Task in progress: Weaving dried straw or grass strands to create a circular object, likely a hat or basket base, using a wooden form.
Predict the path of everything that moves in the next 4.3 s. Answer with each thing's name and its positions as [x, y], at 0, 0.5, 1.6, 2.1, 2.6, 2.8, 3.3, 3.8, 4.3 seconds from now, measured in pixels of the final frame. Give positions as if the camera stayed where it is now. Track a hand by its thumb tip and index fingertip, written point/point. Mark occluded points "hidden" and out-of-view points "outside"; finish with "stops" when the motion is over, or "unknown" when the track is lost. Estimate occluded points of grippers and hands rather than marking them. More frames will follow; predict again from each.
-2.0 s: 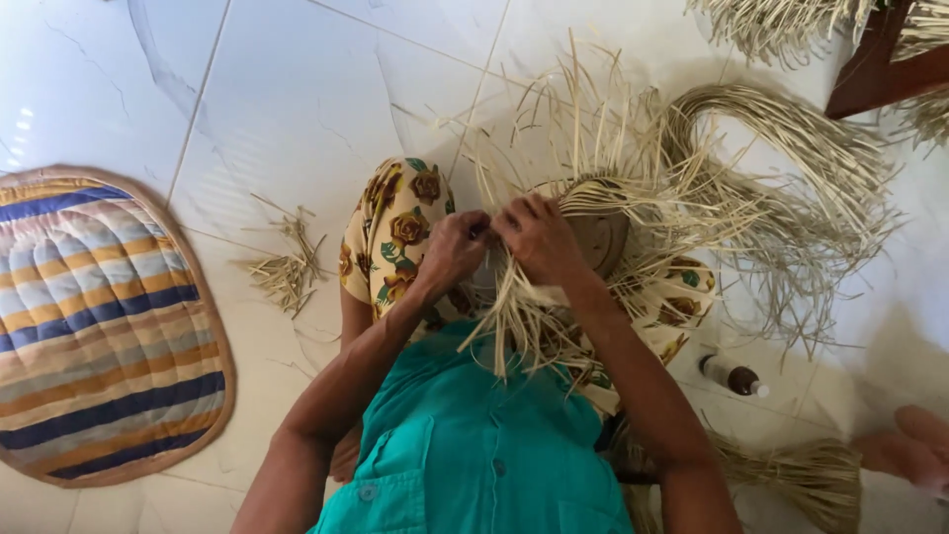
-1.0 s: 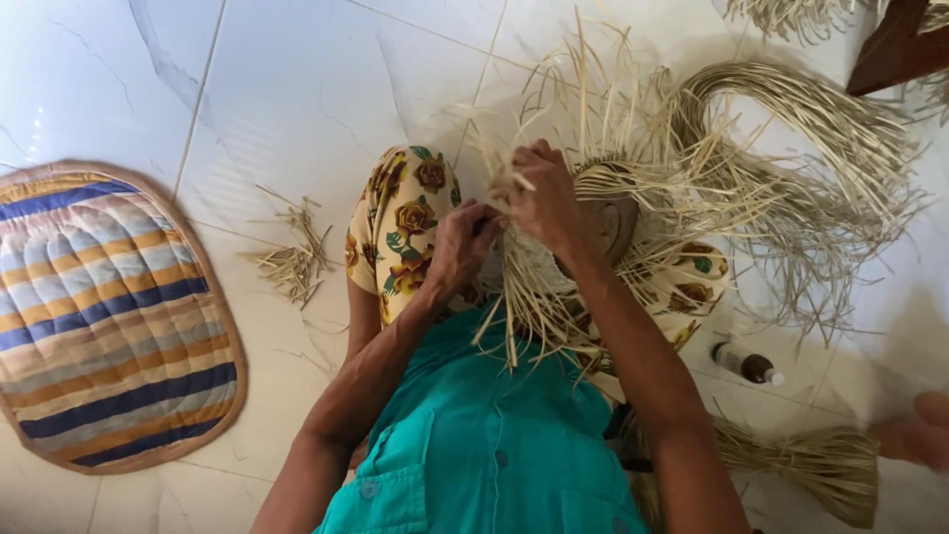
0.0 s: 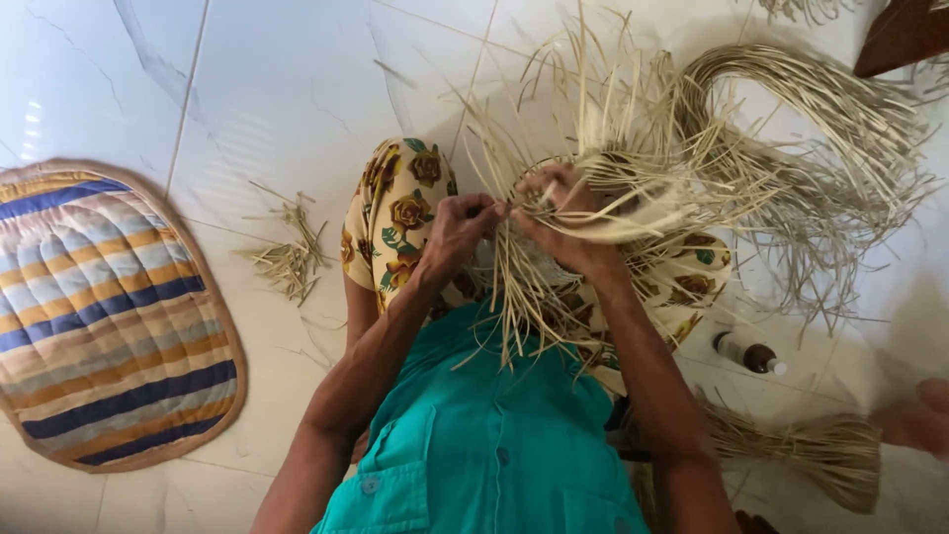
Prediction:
left hand: [507, 207]/[502, 221] [507, 209]/[499, 223] [508, 203]/[499, 222] [511, 205]/[496, 220] [520, 203]/[509, 213] [517, 197]/[509, 213] [530, 200]/[524, 209] [525, 196]/[522, 209] [530, 194]/[512, 221]
right hand: [526, 200]/[519, 192] [513, 199]/[525, 189] [531, 204]/[521, 201] [537, 199]/[536, 194] [520, 179]/[532, 180] [601, 214]/[546, 202] [525, 195]/[536, 181] [525, 219]/[528, 207] [524, 174]/[549, 157]

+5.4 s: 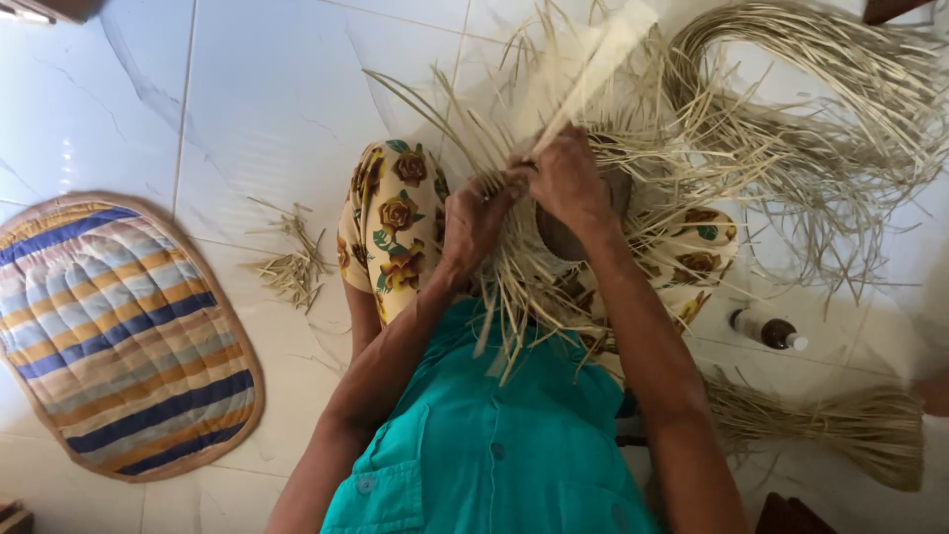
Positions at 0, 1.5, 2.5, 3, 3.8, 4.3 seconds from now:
left hand: [520, 185]/[517, 184] [529, 185]/[522, 196] [540, 180]/[527, 196] [544, 180]/[521, 193] [540, 183]/[508, 193] [540, 186]/[518, 200]
right hand: [522, 163]/[528, 162] [518, 155]/[536, 153] [528, 155]/[527, 148] [536, 154]/[542, 159] [571, 166]/[561, 156] [552, 142]/[553, 143]

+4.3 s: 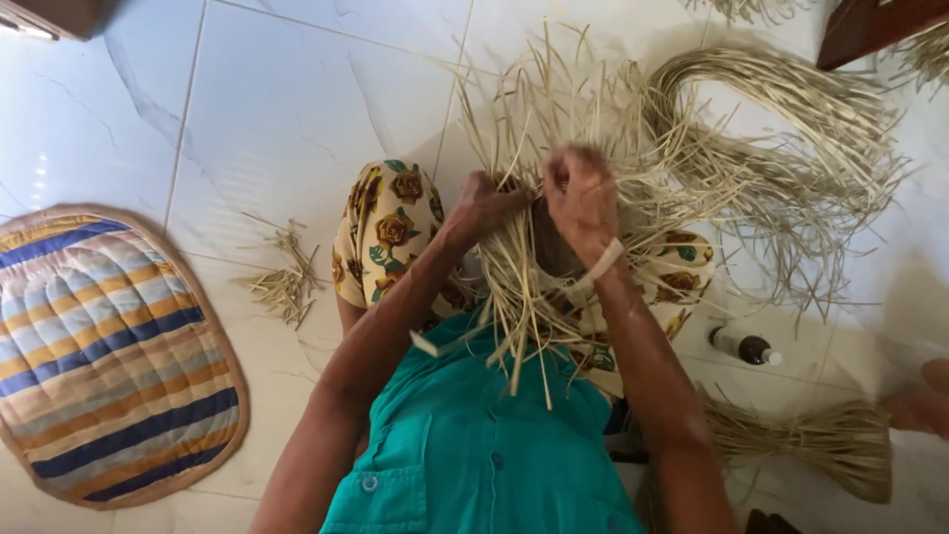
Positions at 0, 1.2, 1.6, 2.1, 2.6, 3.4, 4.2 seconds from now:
left hand: [536, 201]/[515, 214] [482, 182]/[475, 186] [476, 229]/[475, 218] [477, 222]/[477, 225] [475, 225]/[483, 221] [477, 214]/[480, 219] [479, 211]/[478, 218]
right hand: [549, 160]/[549, 160] [414, 273]/[427, 276] [426, 285]/[421, 284] [519, 227]/[504, 213] [485, 214]/[481, 201] [493, 206]/[503, 192] [488, 229]/[491, 221]

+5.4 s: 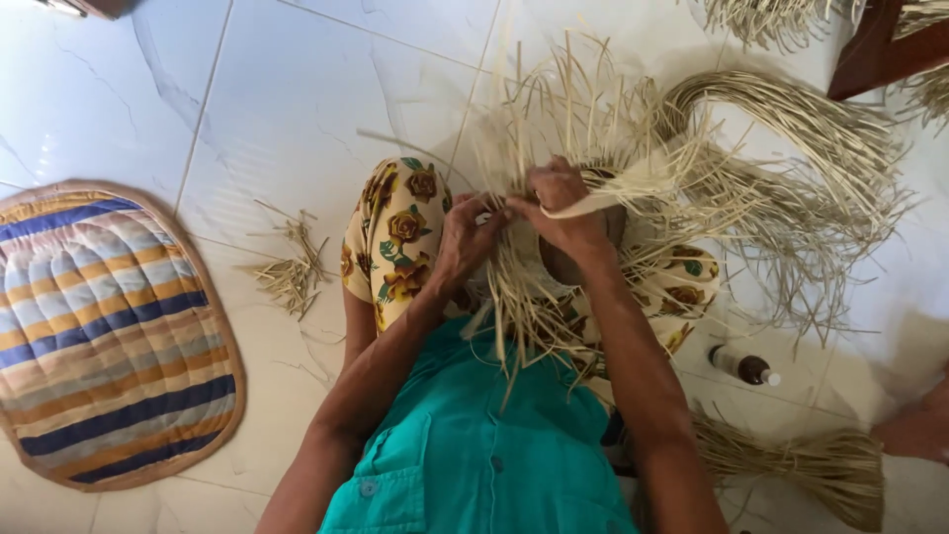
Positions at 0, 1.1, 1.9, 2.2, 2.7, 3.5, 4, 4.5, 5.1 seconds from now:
left hand: [513, 214]/[510, 214] [519, 213]/[514, 213] [518, 206]/[516, 207] [521, 203]/[518, 209] [530, 208]/[518, 227] [542, 200]/[523, 215] [540, 203]/[515, 222] [548, 211]/[525, 222] [548, 207]/[517, 216]
right hand: [506, 200]/[527, 175] [524, 202]/[534, 190] [523, 186]/[530, 177] [531, 219]/[533, 210] [533, 206]/[548, 193] [538, 200]/[549, 183] [538, 171]/[542, 174] [547, 221]/[547, 226] [538, 157]/[544, 165]

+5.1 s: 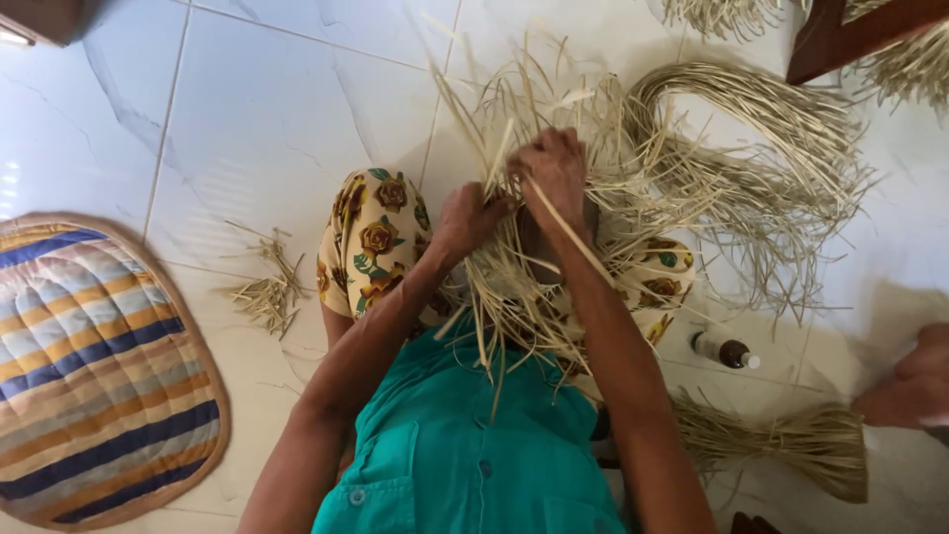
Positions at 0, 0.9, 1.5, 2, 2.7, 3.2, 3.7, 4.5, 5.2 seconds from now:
left hand: [522, 208]/[493, 220] [526, 203]/[490, 222] [515, 212]/[502, 217] [521, 211]/[509, 208] [517, 206]/[509, 214] [520, 204]/[514, 214] [521, 205]/[498, 221] stops
right hand: [508, 161]/[515, 168] [513, 233]/[503, 233] [601, 189]/[607, 186] [611, 180]/[622, 172] [634, 243]/[634, 218] [531, 211]/[517, 187] [527, 262]/[521, 239] [547, 208]/[535, 200] [532, 198]/[530, 198]

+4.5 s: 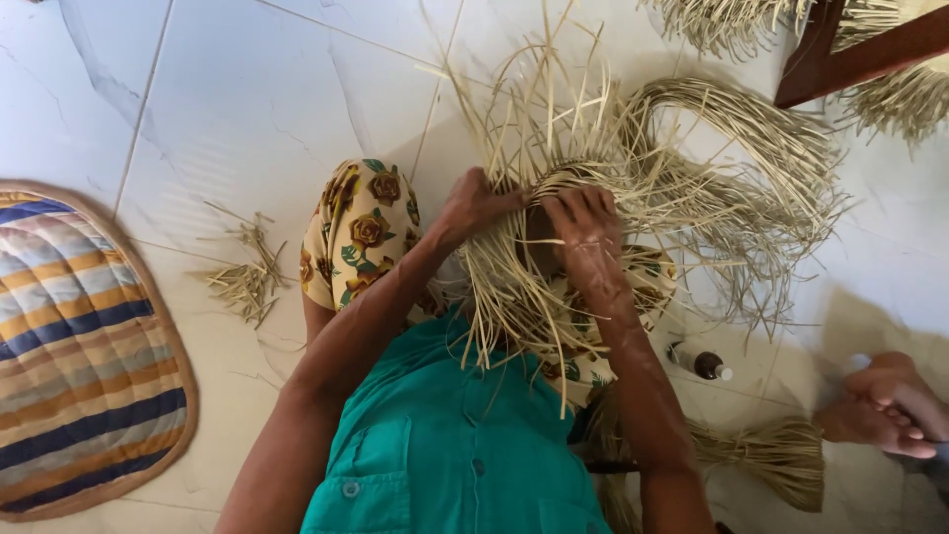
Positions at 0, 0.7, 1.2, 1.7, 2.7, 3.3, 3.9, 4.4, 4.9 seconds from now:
left hand: [537, 206]/[498, 212] [532, 203]/[504, 213] [524, 204]/[507, 216] [543, 200]/[506, 214] [534, 207]/[522, 207] [527, 198]/[493, 200] [522, 202]/[494, 193] [472, 220]/[470, 184] [470, 217]/[471, 215]
right hand: [553, 210]/[543, 202] [540, 199]/[539, 200] [533, 129]/[536, 122] [549, 190]/[545, 183] [563, 173]/[561, 171] [471, 245]/[458, 244] [441, 248]/[435, 248] [439, 256]/[431, 252] [500, 255]/[482, 240]

